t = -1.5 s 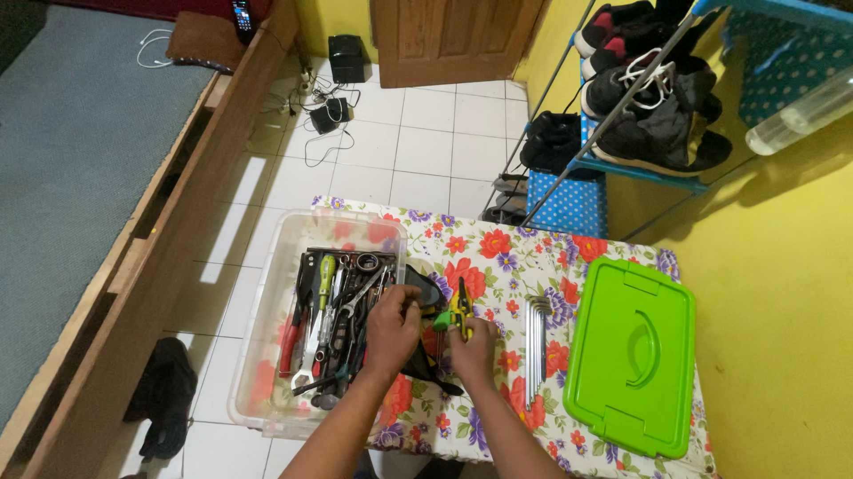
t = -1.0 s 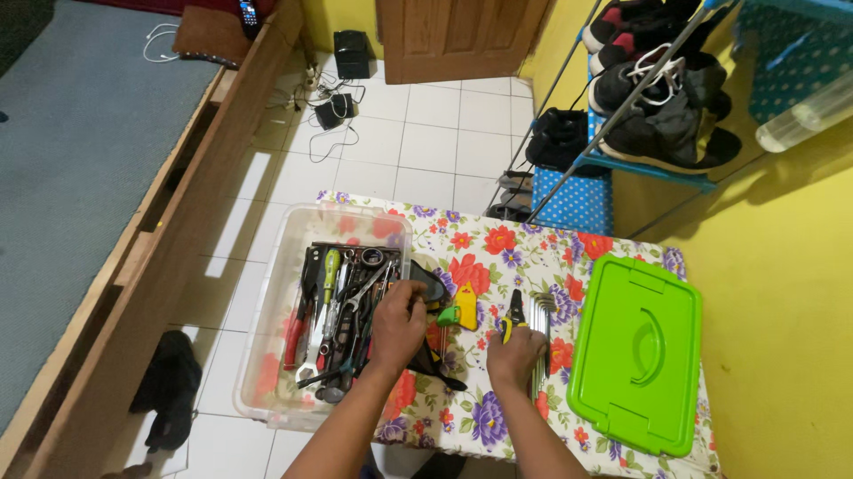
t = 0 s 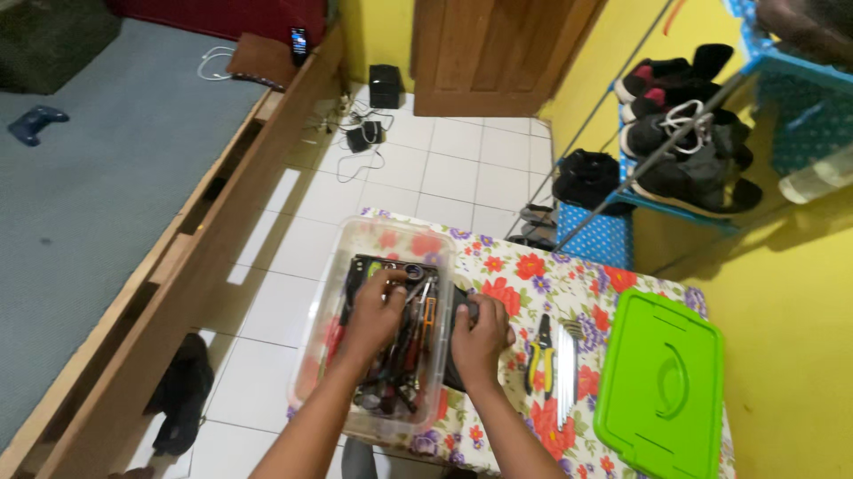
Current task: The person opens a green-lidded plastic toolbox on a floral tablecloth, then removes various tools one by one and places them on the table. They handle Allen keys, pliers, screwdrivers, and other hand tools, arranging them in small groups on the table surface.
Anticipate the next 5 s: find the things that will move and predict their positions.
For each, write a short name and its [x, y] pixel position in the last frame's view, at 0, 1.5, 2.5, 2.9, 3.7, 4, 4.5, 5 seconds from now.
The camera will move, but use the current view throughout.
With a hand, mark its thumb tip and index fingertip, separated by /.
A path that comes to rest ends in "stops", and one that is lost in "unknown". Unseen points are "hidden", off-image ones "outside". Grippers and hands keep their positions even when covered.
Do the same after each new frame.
flat black wrench: hidden [400, 310] [602, 360] [589, 365] [563, 358] [570, 355] [544, 346] [551, 350]
left hand: [400, 288]/[403, 276] [337, 279]/[336, 270] [465, 316]/[463, 307] [473, 326]/[467, 315] [482, 330]/[479, 318] stops
right hand: [462, 310]/[471, 300] [398, 283]/[394, 288] [588, 377]/[588, 364] [595, 377]/[580, 373] [563, 378]/[559, 367] [566, 373]/[560, 377] [544, 364]/[540, 370] [544, 360]/[552, 360]

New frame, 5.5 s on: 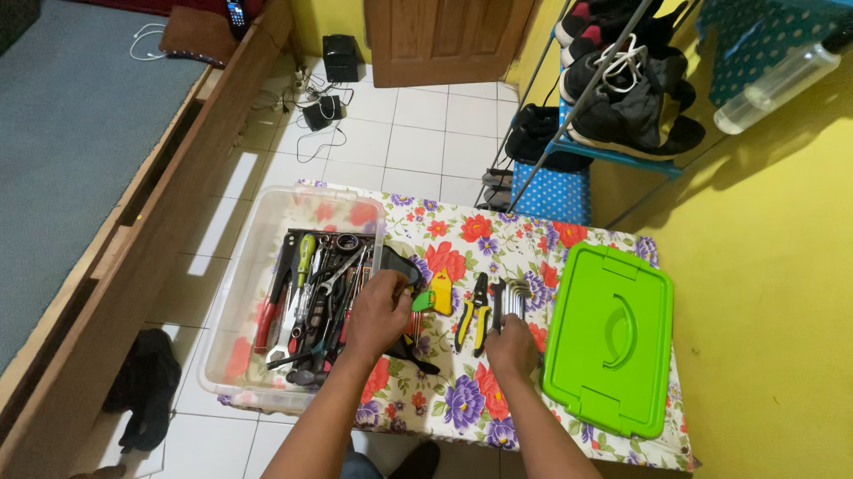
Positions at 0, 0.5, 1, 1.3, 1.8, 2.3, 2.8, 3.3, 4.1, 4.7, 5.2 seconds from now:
small red and black pliers: hidden hidden hidden hidden hidden [359, 284] [359, 251] [476, 297] [538, 317] [528, 319] [525, 321]
left hand: [406, 291]/[403, 283] [405, 293]/[404, 278] [314, 256]/[316, 245] [281, 259]/[280, 247] [273, 261]/[277, 248] [277, 260]/[281, 249] [336, 257]/[351, 248] [462, 314]/[467, 297] [439, 308]/[432, 291] [435, 300]/[427, 283] [336, 278]/[335, 258]
right hand: [495, 330]/[505, 322] [479, 320]/[483, 312] [378, 280]/[382, 272] [336, 280]/[338, 282] [336, 265]/[334, 278] [362, 275]/[355, 277] [363, 280]/[358, 284] [472, 325]/[466, 322] [530, 335]/[535, 337] [520, 333]/[530, 324] [419, 299]/[429, 286]

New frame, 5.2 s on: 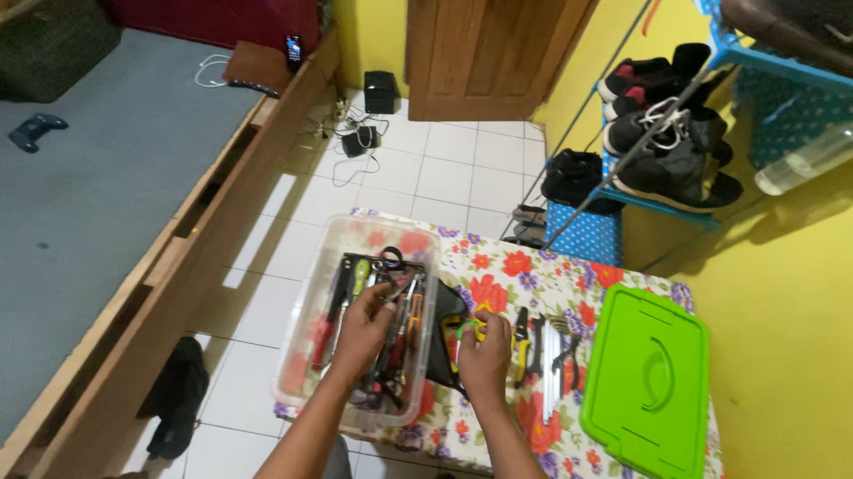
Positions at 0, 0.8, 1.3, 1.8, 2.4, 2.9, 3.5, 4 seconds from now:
thin dark wrench: hidden [370, 326] [361, 320] [379, 329] [505, 332] [499, 343] [496, 330] [488, 345]
left hand: [395, 302]/[392, 283] [330, 290]/[331, 271] [334, 288]/[337, 272] [384, 299]/[387, 307] [443, 321]/[445, 307] [445, 326]/[447, 309] [441, 334]/[446, 320] [313, 264]/[315, 256]
right hand: [469, 327]/[479, 316] [377, 340]/[377, 331] [362, 327]/[359, 328] [372, 352]/[370, 354] [489, 363]/[491, 375] [485, 374]/[494, 383] [480, 343]/[483, 346] [379, 297]/[381, 291]

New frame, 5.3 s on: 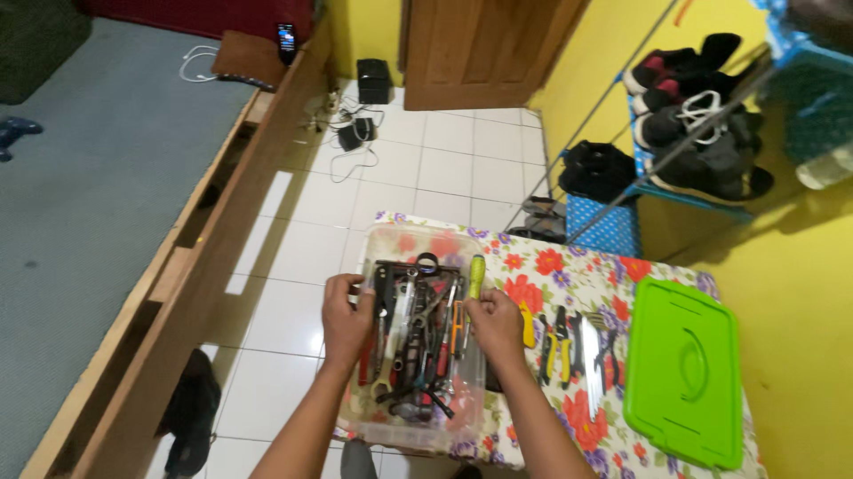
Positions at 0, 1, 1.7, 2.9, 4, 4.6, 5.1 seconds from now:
green-handled screwdriver: [475, 290] [559, 359] stops
large silver combination wrench: [396, 333] [396, 333] [396, 333] [418, 319] [576, 358] stops
left hand: [368, 290]/[361, 281] [371, 297]/[362, 286] [370, 295]/[361, 282] [368, 294]/[362, 281] [479, 334]/[469, 307] [476, 334]/[465, 307] [392, 303]/[389, 291]
right hand: [469, 301]/[474, 302] [550, 366]/[565, 368] [429, 307]/[432, 301] [417, 330]/[425, 312] [564, 372]/[575, 369] [581, 379]/[585, 375] [491, 322]/[496, 313]

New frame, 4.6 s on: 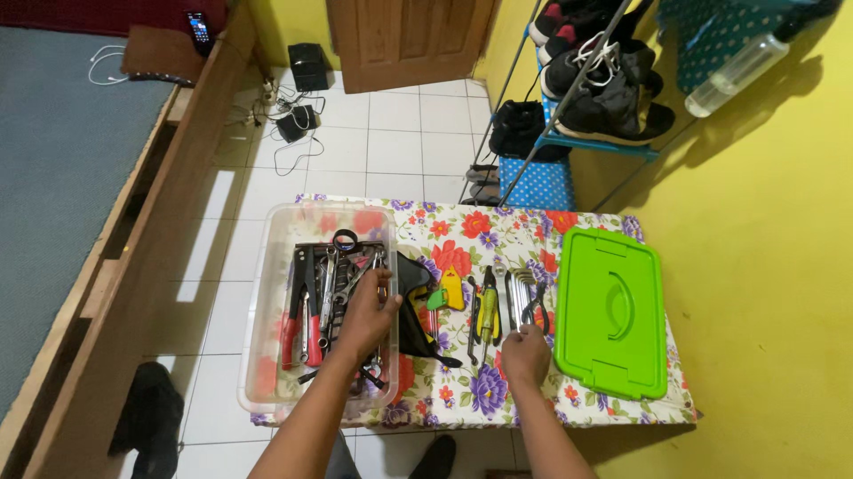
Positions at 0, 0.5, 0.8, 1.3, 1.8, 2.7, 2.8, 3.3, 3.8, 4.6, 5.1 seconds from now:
small slim metal wrench: hidden hidden hidden [343, 303] [344, 301] [546, 322] [548, 325] [551, 333] hidden hidden hidden
long silver ring wrench: [328, 297] [328, 297] [328, 297] [328, 297] [328, 297] [328, 297] [328, 297] [328, 297] [328, 297] [328, 297] [321, 277]
left hand: [398, 298]/[387, 274] [307, 277]/[304, 266] [283, 277]/[281, 267] [280, 276]/[281, 268] [286, 281]/[284, 272] [468, 299]/[459, 285] [469, 301]/[462, 287] [468, 302]/[458, 290] [401, 285]/[395, 271] [286, 278]/[282, 262] [279, 275]/[276, 261]
right hand: [516, 332]/[522, 328] [408, 284]/[414, 275] [333, 306]/[337, 298] [330, 306]/[337, 303] [337, 307]/[345, 299] [540, 338]/[546, 334] [543, 341]/[551, 339] [551, 335]/[561, 333] [478, 291]/[483, 285] [336, 290]/[333, 275] [338, 294]/[347, 281]

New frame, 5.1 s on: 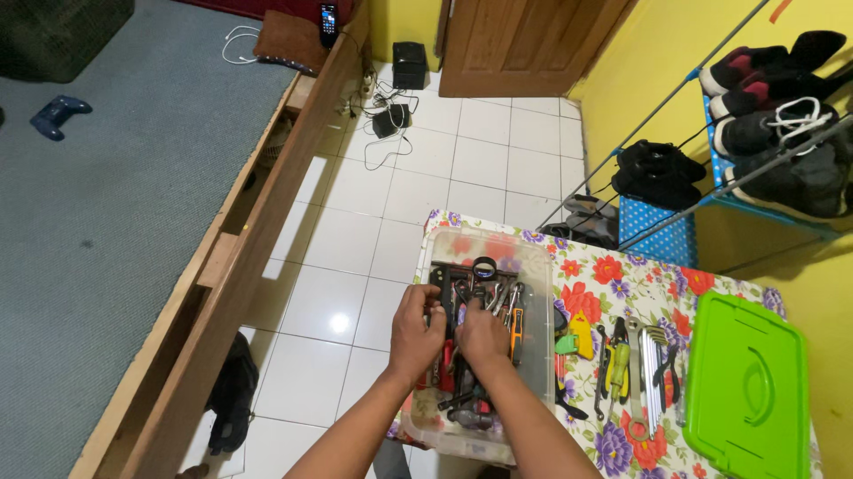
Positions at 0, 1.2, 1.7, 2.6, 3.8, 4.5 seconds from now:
long silver ring wrench: [461, 309] [650, 360] [668, 376] [699, 385] [683, 399] [683, 399]
medium silver combination wrench: [497, 297] [497, 297] [497, 297] [497, 297] [495, 310] [561, 306]
left hand: [438, 308]/[436, 291] [565, 336]/[554, 315] [604, 358]/[594, 338] [582, 346]/[570, 328] [443, 302]/[438, 286] [522, 320]/[516, 302]
right hand: [463, 325]/[474, 313] [642, 377]/[648, 371] [666, 396]/[675, 388] [666, 391]/[678, 380] [476, 336]/[480, 330] [551, 344]/[554, 330]

